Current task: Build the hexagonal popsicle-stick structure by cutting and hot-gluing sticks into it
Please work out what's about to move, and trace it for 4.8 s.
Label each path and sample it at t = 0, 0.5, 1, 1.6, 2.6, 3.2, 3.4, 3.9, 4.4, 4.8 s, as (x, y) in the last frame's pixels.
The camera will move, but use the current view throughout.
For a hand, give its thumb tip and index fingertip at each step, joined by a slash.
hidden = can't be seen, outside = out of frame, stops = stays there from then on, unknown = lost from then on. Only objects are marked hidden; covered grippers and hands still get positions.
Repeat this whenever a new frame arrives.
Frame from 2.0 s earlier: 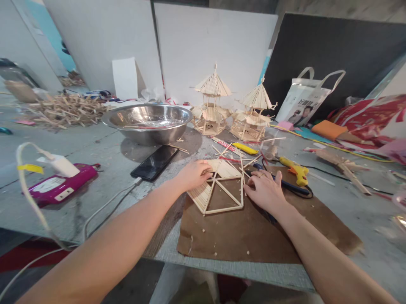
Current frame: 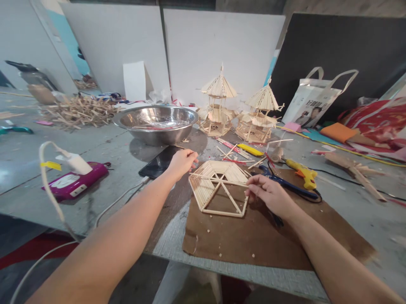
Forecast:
long thin wooden stick: (220, 181) (239, 170) (239, 174) (239, 176) (236, 181) (235, 181) (234, 181) (234, 180) (237, 181) (243, 193)
left hand: (197, 154)/(198, 157) (207, 161)/(210, 159) (207, 161)/(203, 155) (206, 160)/(202, 155) (226, 170)/(227, 162) (204, 161)/(201, 155) (213, 169)/(209, 158) (213, 169)/(216, 167) (211, 164)/(210, 164) (225, 196)/(226, 196)
right hand: (249, 186)/(247, 187) (266, 174)/(264, 176) (264, 179)/(262, 181) (264, 180)/(262, 183) (259, 182)/(266, 192) (259, 182)/(267, 193) (259, 182)/(266, 194) (259, 182)/(266, 193) (261, 183)/(265, 191) (262, 189)/(267, 197)

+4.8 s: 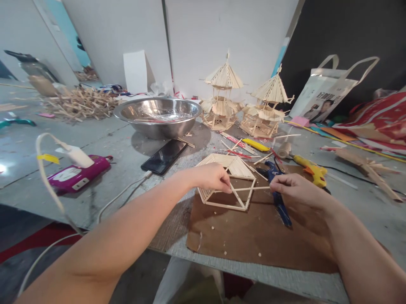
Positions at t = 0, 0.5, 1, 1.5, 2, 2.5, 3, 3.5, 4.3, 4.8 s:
long thin wooden stick: (249, 189) (245, 176) (246, 147) (245, 142) (240, 143) (253, 146) (260, 154) (257, 160) (257, 139) (281, 180)
left hand: (230, 192)/(230, 192) (225, 177)/(223, 180) (224, 161)/(222, 166) (226, 160)/(224, 164) (225, 160)/(224, 164) (230, 162)/(228, 168) (235, 169)/(232, 174) (230, 170)/(227, 175) (240, 158)/(252, 159) (278, 191)/(277, 195)
right hand: (269, 186)/(273, 194) (262, 182)/(258, 174) (217, 197)/(221, 191) (209, 192)/(213, 198) (206, 180)/(210, 190) (255, 150)/(255, 147) (256, 152)/(251, 156) (329, 139)/(323, 145) (324, 129)/(312, 157) (322, 138)/(318, 162)

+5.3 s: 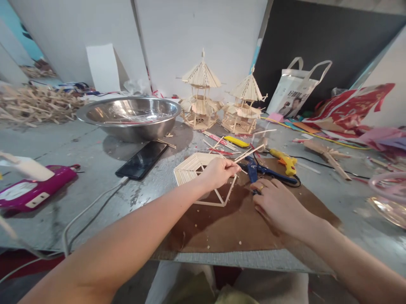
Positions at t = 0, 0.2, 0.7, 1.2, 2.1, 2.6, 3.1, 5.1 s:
long thin wooden stick: (246, 155) (246, 153) (261, 156) (239, 144) (236, 140) (224, 135) (235, 133) (229, 141)
left hand: (241, 169)/(241, 173) (243, 167)/(244, 170) (252, 179)/(253, 178) (238, 158)/(234, 166) (233, 150)/(235, 158) (224, 143)/(226, 150) (231, 147)/(234, 153) (209, 153)/(209, 160)
right hand: (256, 203)/(255, 206) (252, 195)/(250, 201) (263, 162)/(233, 168) (297, 148)/(275, 150) (300, 169)/(302, 167) unknown

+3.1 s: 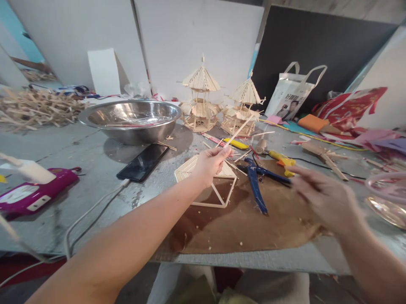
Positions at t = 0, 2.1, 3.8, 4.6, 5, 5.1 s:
long thin wooden stick: (235, 136) (229, 144) (354, 280) (223, 147) (246, 156) (254, 171)
left hand: (231, 149)/(234, 155) (209, 155)/(209, 162) outside/(333, 263) (212, 158)/(209, 168) (226, 165)/(226, 171) (230, 173)/(228, 178)

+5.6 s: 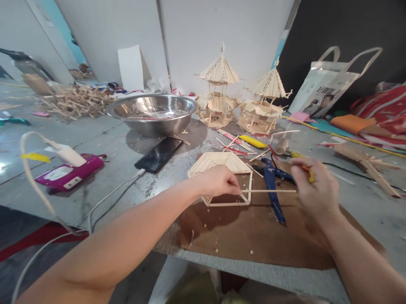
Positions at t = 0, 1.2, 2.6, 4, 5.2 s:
long thin wooden stick: (266, 191) (247, 201) (247, 200) (246, 201) (251, 190)
left hand: (242, 194)/(238, 194) (234, 203)/(232, 206) (234, 203)/(235, 204) (234, 203)/(234, 205) (246, 192)/(238, 196)
right hand: (293, 170)/(288, 164) (252, 200)/(249, 200) (251, 201)/(249, 205) (251, 202)/(249, 205) (254, 195)/(249, 194)

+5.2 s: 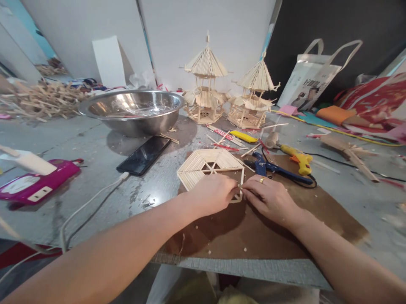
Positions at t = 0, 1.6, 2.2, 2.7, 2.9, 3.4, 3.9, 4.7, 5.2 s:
long thin wooden stick: (243, 187) (227, 136) (236, 138) (245, 142) (243, 138) (257, 149) (262, 154) stops
blue pipe cutter: (265, 168) (280, 150) (280, 155) (293, 158) (281, 155) (249, 173) stops
left hand: (238, 190)/(231, 194) (217, 152)/(218, 163) (227, 157)/(222, 171) (232, 159)/(228, 176) (226, 156)/(220, 172) (234, 167)/(226, 180) (236, 170)/(231, 183) stops
right hand: (246, 192)/(241, 192) (285, 173)/(272, 154) (279, 181)/(271, 172) (274, 176)/(267, 162) (271, 175)/(275, 154) (260, 191)/(252, 164) (257, 191)/(250, 168) (261, 192)/(251, 170) (257, 190)/(252, 173)

